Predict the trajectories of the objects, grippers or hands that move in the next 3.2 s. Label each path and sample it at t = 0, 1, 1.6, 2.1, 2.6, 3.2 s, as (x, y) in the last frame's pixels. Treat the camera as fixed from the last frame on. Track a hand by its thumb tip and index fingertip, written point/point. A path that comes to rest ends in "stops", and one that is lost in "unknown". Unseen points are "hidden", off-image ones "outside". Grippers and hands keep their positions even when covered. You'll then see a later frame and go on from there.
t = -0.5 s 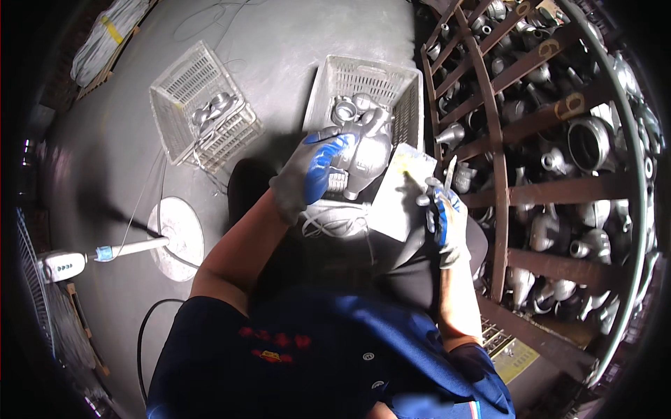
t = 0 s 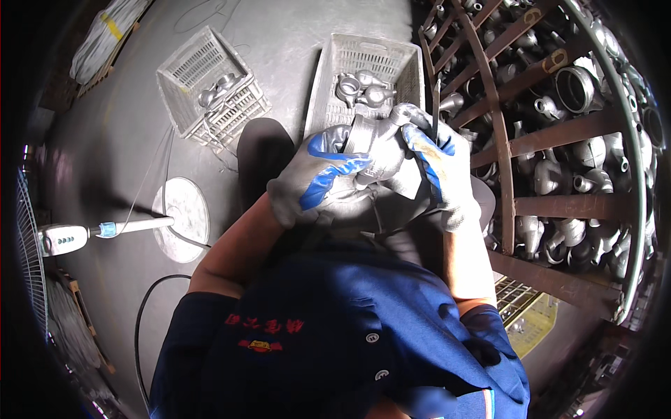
silver metal cast housing: (377, 147) (374, 146) (370, 136) (358, 127) (353, 124) (350, 124)
thin metal scraping blade: (435, 124) (438, 115) (434, 106) (396, 151) (391, 148) (384, 151)
left hand: (363, 161)/(376, 142) (370, 177)/(383, 151) (354, 177)/(371, 156) (353, 199)/(361, 161) (361, 177)/(364, 156) (351, 172)/(360, 148)
right hand: (408, 133)/(405, 116) (401, 144)/(402, 115) (434, 143)/(431, 113) (403, 192)/(404, 160) (395, 192)/(395, 169) (398, 192)/(394, 168)

